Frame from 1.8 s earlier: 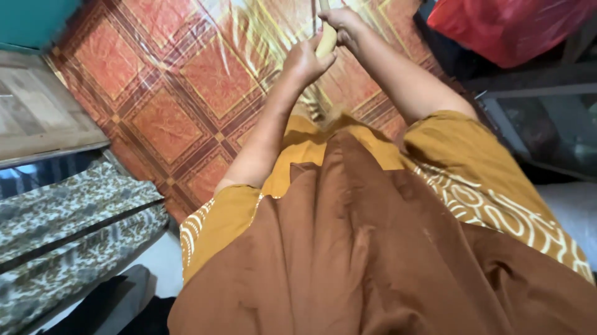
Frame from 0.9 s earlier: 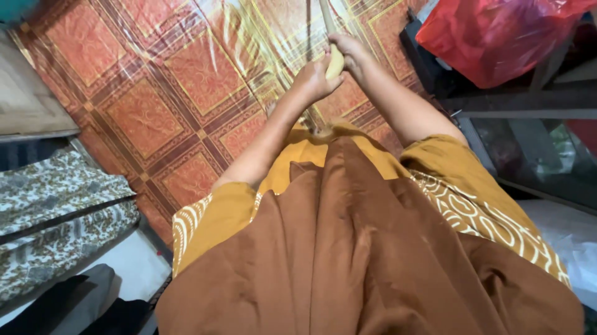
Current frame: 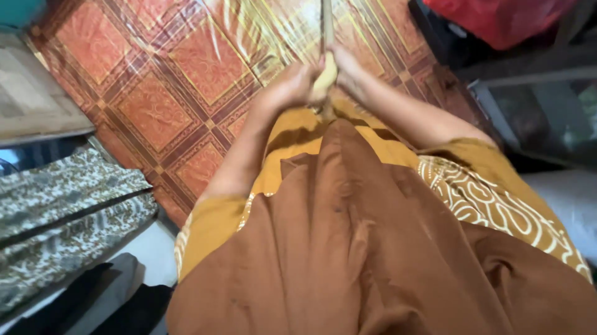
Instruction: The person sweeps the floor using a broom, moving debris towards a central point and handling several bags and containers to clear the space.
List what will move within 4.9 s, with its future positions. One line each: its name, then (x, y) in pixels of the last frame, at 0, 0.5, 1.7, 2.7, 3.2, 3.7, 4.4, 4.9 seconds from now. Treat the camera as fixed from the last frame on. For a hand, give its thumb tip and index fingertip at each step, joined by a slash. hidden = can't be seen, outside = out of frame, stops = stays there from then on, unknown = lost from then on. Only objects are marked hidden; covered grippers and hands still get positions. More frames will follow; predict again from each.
flat mop with beige handle: (327, 42) (349, 38) (366, 145) (389, 169) (433, 208) (388, 198) (361, 188) (382, 198)
left hand: (326, 97)/(323, 76) (341, 77)/(342, 57) (371, 217)/(362, 193) (378, 234)/(378, 214) (415, 273)/(415, 251) (378, 269)/(375, 246) (366, 264)/(356, 243) (399, 277)/(386, 255)
right hand: (326, 45)/(319, 49) (347, 24)/(340, 27) (364, 152)/(358, 146) (364, 174)/(371, 175) (405, 209)/(410, 213) (354, 200)/(361, 202) (338, 197)/(344, 197) (357, 202)/(366, 202)

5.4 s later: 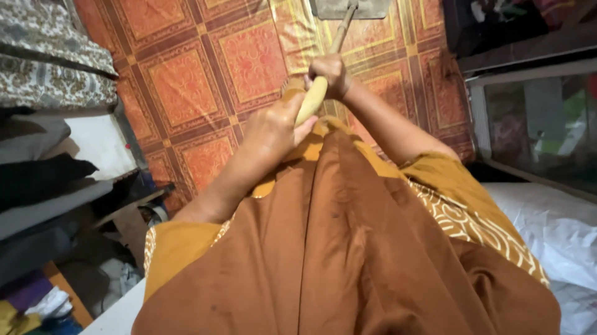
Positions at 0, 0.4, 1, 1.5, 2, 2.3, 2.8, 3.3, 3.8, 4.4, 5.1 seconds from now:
flat mop with beige handle: (335, 48) outside outside (448, 11) (405, 6) (412, 5) outside outside outside outside outside
left hand: (315, 120)/(303, 94) (325, 59)/(314, 25) outside (489, 98)/(477, 64) (420, 60)/(413, 33) (425, 71)/(420, 40) (440, 27)/outside outside outside outside outside
right hand: (306, 73)/(316, 76) (312, 26)/(325, 29) outside (415, 62)/(428, 61) (387, 15)/(391, 2) (401, 25)/(395, 30) (390, 1)/(389, 8) outside outside outside outside

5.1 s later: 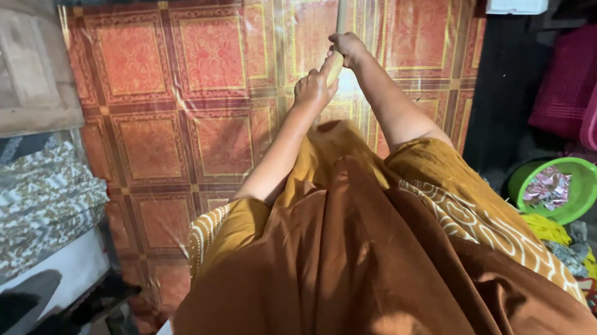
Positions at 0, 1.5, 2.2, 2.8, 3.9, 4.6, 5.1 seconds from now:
flat mop with beige handle: (340, 31) (301, 35) (309, 129) (303, 204) (274, 257) (254, 173) (238, 231)
left hand: (336, 83)/(332, 52) (306, 75)/(298, 45) (319, 184)/(309, 161) (308, 261)/(301, 242) (278, 323)/(270, 306) (256, 219)/(248, 202) (242, 288)/(231, 273)
right hand: (328, 35)/(329, 38) (290, 26)/(292, 32) (301, 129)/(303, 128) (297, 196)/(299, 196) (273, 255)/(275, 255) (249, 169)/(252, 168) (241, 229)/(245, 224)

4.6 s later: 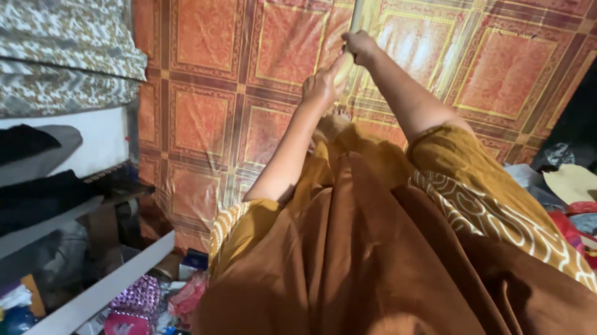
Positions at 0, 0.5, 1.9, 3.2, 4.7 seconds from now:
flat mop with beige handle: (354, 30) (311, 103) (262, 64) (199, 25) (140, 29)
left hand: (344, 84)/(344, 55) (302, 167)/(298, 142) (260, 122)/(253, 97) (198, 97)/(184, 71) (143, 103)/(121, 77)
right hand: (340, 35)/(340, 39) (304, 115)/(308, 112) (258, 73)/(261, 76) (212, 59)/(220, 66) (165, 68)/(169, 75)

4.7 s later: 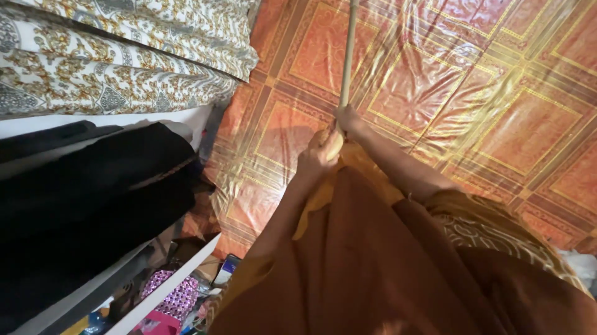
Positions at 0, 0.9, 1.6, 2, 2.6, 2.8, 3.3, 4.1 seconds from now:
flat mop with beige handle: (347, 74) (322, 111) (318, 154) (316, 193) (272, 209) (264, 211) (259, 208) (250, 210)
left hand: (338, 156)/(336, 130) (311, 197)/(305, 173) (308, 224)/(306, 202) (311, 257)/(311, 244) (262, 278)/(258, 257) (257, 280)/(251, 260) (248, 263)/(246, 243) (236, 264)/(235, 246)
right hand: (335, 108)/(335, 115) (312, 151)/(318, 147) (311, 170)/(325, 158) (308, 196)/(312, 189) (265, 234)/(276, 215) (260, 233)/(273, 215) (255, 220)/(266, 204) (248, 219)/(261, 205)

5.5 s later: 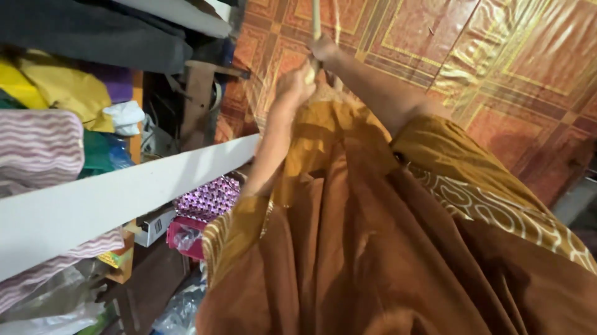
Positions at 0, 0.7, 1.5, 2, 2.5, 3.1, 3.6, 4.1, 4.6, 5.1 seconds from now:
flat mop with beige handle: (316, 33) (343, 38) (396, 50) (399, 100) (423, 71) (442, 65) outside outside outside outside
left hand: (315, 82)/(311, 60) (325, 113)/(329, 83) (358, 108)/(372, 84) (349, 158)/(373, 138) (392, 114)/(407, 87) (412, 126)/(425, 98) (479, 4)/outside outside outside outside
right hand: (307, 45)/(311, 38) (324, 70)/(340, 54) (370, 69)/(376, 62) (366, 117)/(364, 117) (402, 61)/(399, 63) (410, 84)/(414, 74) outside outside outside outside

